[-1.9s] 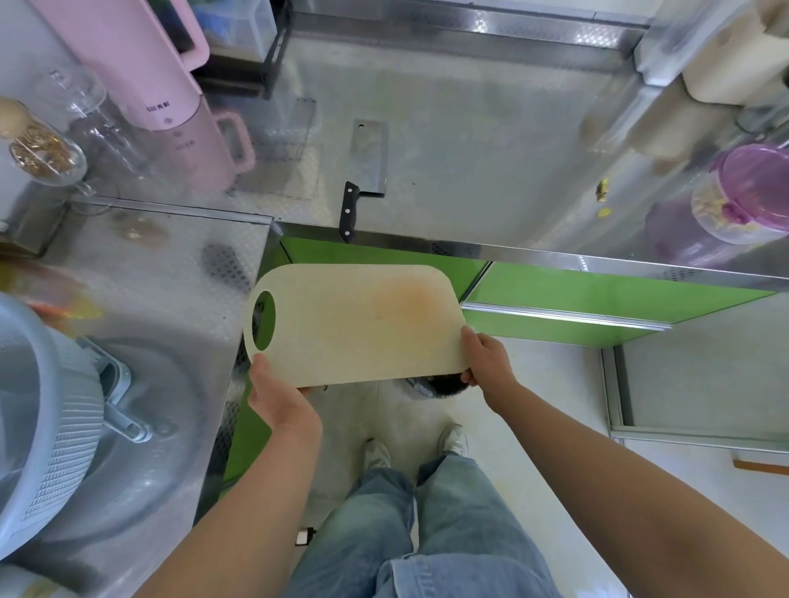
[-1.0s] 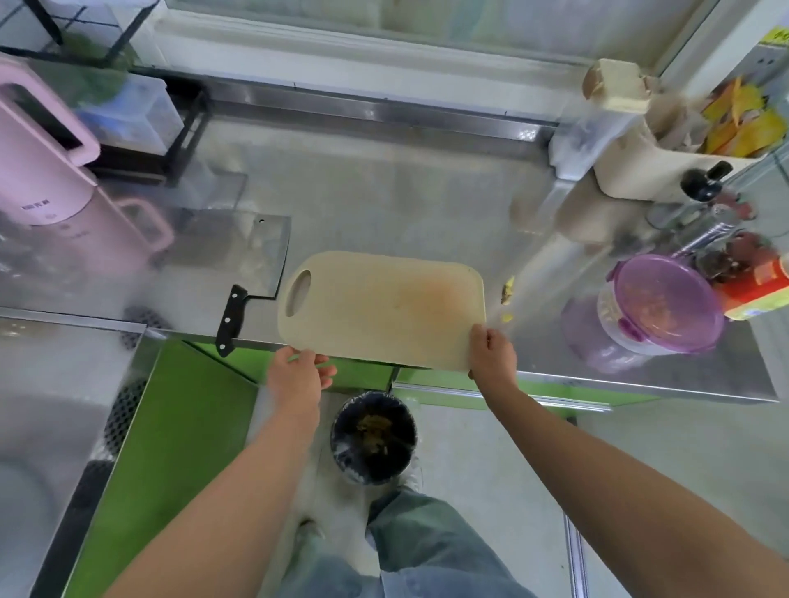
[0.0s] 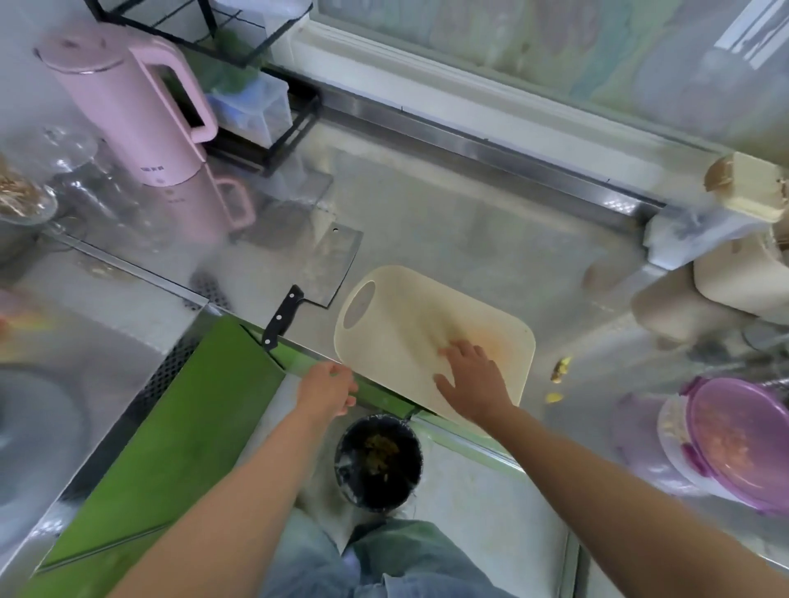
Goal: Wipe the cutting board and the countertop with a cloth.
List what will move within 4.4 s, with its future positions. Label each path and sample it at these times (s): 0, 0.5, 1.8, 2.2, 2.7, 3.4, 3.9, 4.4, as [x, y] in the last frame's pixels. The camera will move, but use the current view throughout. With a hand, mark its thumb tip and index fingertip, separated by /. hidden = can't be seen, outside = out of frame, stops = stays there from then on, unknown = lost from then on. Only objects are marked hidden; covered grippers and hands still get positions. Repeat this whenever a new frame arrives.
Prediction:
red and grey cloth with black trim: hidden outside hidden hidden outside [306, 204] [433, 366] [408, 390]
left hand: [347, 373]/[350, 375] [173, 200]/[182, 204] unknown
right hand: [437, 371]/[443, 347] [236, 197]/[229, 200] unknown

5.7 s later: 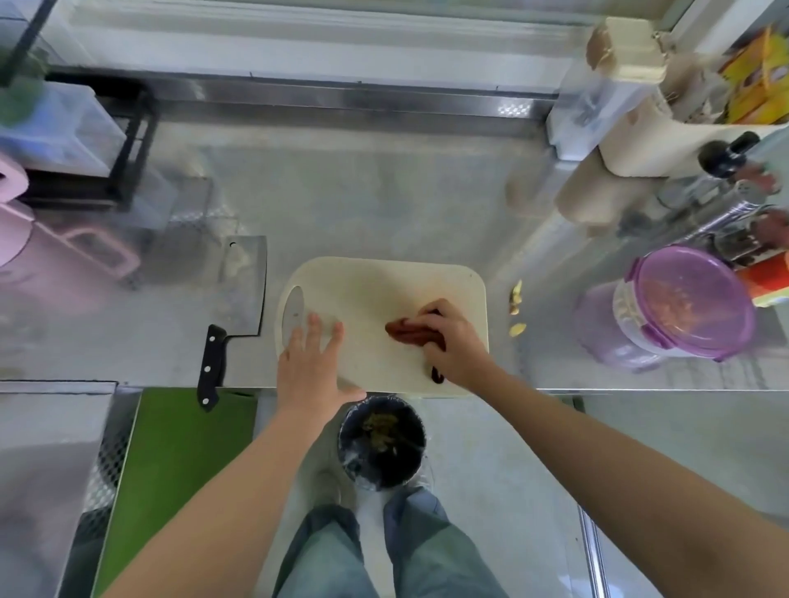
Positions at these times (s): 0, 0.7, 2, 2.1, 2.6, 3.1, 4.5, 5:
red and grey cloth with black trim: [417, 332] [456, 321] [393, 373] [431, 330] [444, 340] [380, 339] [304, 297] [336, 319]
left hand: [368, 389]/[339, 317] [356, 385]/[331, 338] [339, 388]/[331, 344] [340, 387]/[331, 344] [341, 388]/[332, 342] [321, 391]/[327, 340] [329, 390]/[271, 313] [330, 385]/[280, 317]
right hand: [432, 345]/[409, 327] [464, 338]/[454, 313] [409, 377]/[384, 366] [444, 345]/[430, 320] [450, 360]/[443, 328] [396, 360]/[380, 332] [323, 312]/[305, 291] [358, 333]/[334, 316]

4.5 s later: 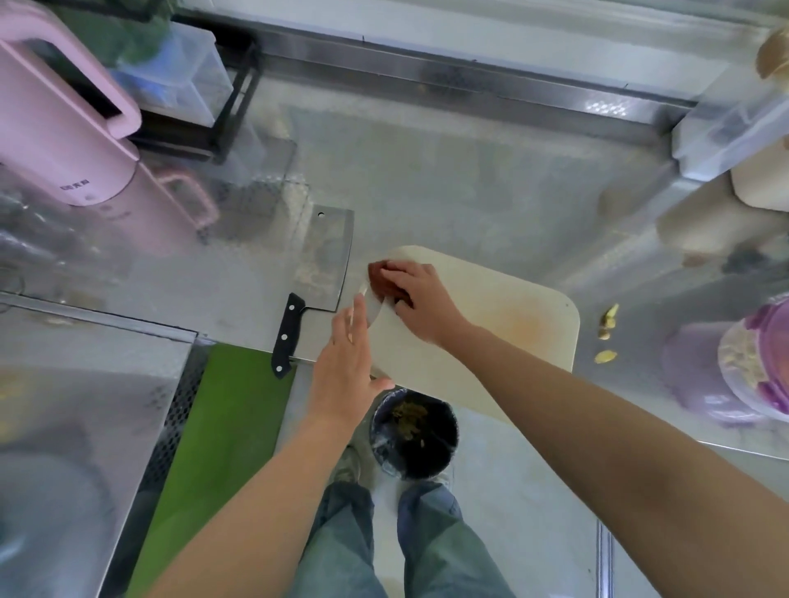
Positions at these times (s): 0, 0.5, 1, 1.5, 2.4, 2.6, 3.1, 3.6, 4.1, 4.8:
red and grey cloth with black trim: [386, 281] [416, 310] [447, 373] [558, 286] [480, 405] [499, 349] [498, 328] [487, 371] [495, 386] [494, 384]
left hand: [399, 382]/[357, 293] [401, 377]/[364, 299] [398, 374]/[387, 325] [462, 393]/[459, 326] [434, 386]/[426, 329] [432, 391]/[425, 328] [434, 389]/[426, 327] [434, 390]/[425, 327] [435, 386]/[426, 326] [422, 385]/[421, 325]
right hand: [404, 301]/[387, 275] [438, 328]/[414, 306] [467, 387]/[441, 375] [569, 303]/[548, 273] [499, 409]/[469, 383] [522, 356]/[509, 321] [518, 342]/[505, 316] [508, 381]/[483, 358] [516, 406]/[492, 376] [502, 410]/[492, 379]

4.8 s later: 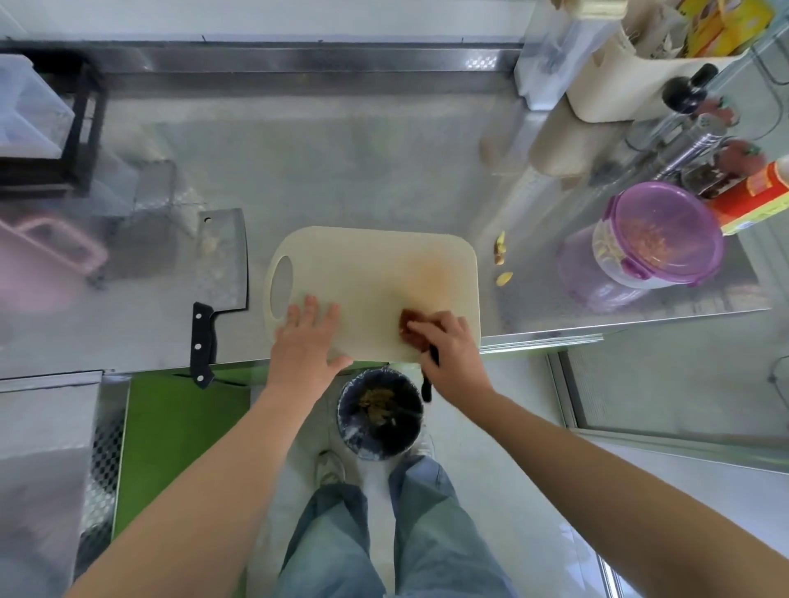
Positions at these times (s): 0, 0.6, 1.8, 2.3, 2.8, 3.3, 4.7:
cream plastic cutting board: [372, 295] [372, 295] [372, 295] [372, 295] [372, 295] [372, 295] [365, 266]
red and grey cloth with black trim: [415, 330] [385, 369] [366, 397] [384, 376] [377, 365] [356, 360] [430, 329]
left hand: [351, 352]/[335, 297] [352, 355]/[325, 302] [326, 353]/[297, 302] [328, 352]/[297, 301] [327, 356]/[298, 301] [328, 350]/[298, 298] [294, 304]/[300, 304]
right hand: [428, 351]/[413, 327] [397, 368]/[372, 355] [379, 392]/[358, 389] [399, 382]/[382, 358] [391, 375]/[372, 346] [374, 372]/[348, 351] [440, 293]/[434, 304]

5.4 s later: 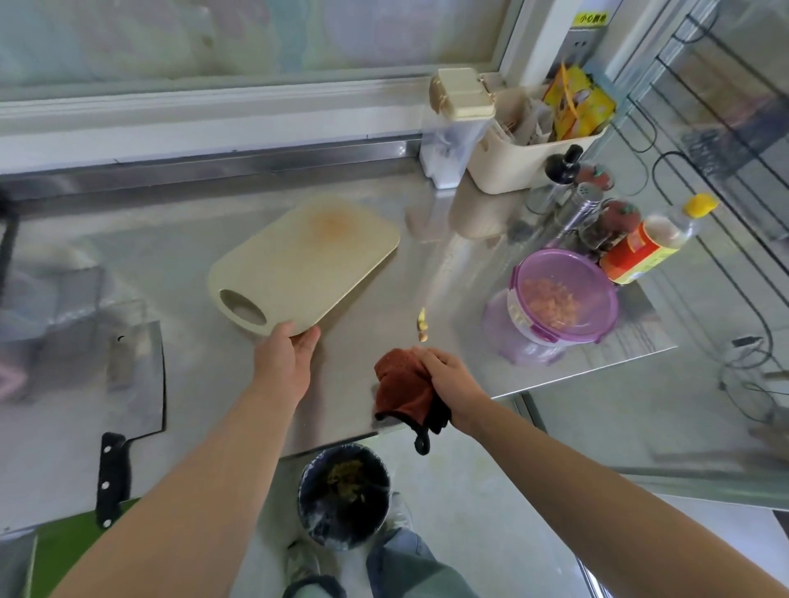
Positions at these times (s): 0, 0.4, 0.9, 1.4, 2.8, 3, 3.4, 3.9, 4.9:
red and grey cloth with black trim: [408, 390] [435, 345] [450, 304] [373, 365] [458, 363] [382, 385] [421, 361] [533, 348] [455, 336]
round container with purple lid: [561, 300] [561, 300] [561, 300] [561, 300] [561, 300] [561, 300] [561, 300] [569, 293] [573, 268]
left hand: [301, 320]/[305, 318] [324, 334]/[333, 340] [310, 383]/[317, 374] [294, 406]/[300, 384] [311, 402]/[303, 391] [308, 398]/[303, 388] [303, 400]/[301, 389] [402, 371]/[405, 348] [392, 364]/[398, 352]
right hand: [411, 346]/[402, 360] [441, 301]/[433, 324] [465, 322]/[454, 293] [404, 371]/[372, 344] [469, 395]/[476, 352] [406, 401]/[394, 359] [416, 382]/[433, 346] [543, 363]/[546, 334] [471, 354]/[465, 327]

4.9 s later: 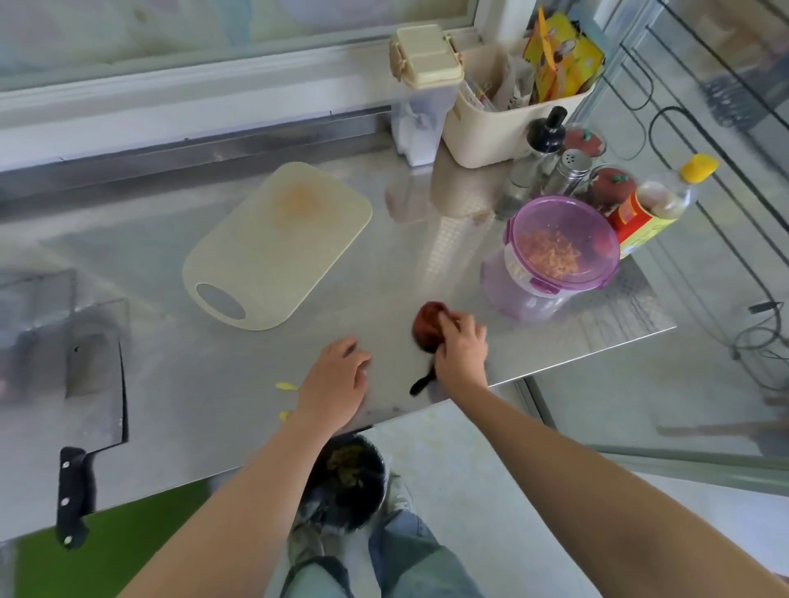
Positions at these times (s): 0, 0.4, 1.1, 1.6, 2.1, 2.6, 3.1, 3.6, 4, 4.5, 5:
red and grey cloth with black trim: [430, 328] [405, 328] [290, 383] [262, 375] [246, 465] [310, 415] [323, 399] [292, 370] [239, 371] [154, 403] [152, 431]
cleaver with black handle: [92, 419] [92, 419] [92, 419] [92, 419] [92, 419] [92, 419] [92, 419] [92, 419] [95, 416] [41, 436] [35, 435]
left hand: [360, 362]/[368, 348] [254, 382]/[254, 366] [170, 462]/[167, 436] [150, 485]/[158, 472] [174, 489]/[178, 467] [189, 489]/[175, 447] [189, 490]/[173, 445] [157, 498]/[169, 474] [85, 498]/[49, 488] [28, 523]/[4, 525] [25, 532]/[9, 492]
right hand: [447, 347]/[442, 317] [420, 345]/[422, 312] [312, 391]/[302, 359] [292, 376]/[264, 355] [277, 459]/[244, 451] [339, 429]/[318, 396] [346, 416]/[336, 378] [305, 390]/[308, 348] [261, 383]/[255, 351] [181, 409]/[155, 377] [179, 421]/[151, 420]

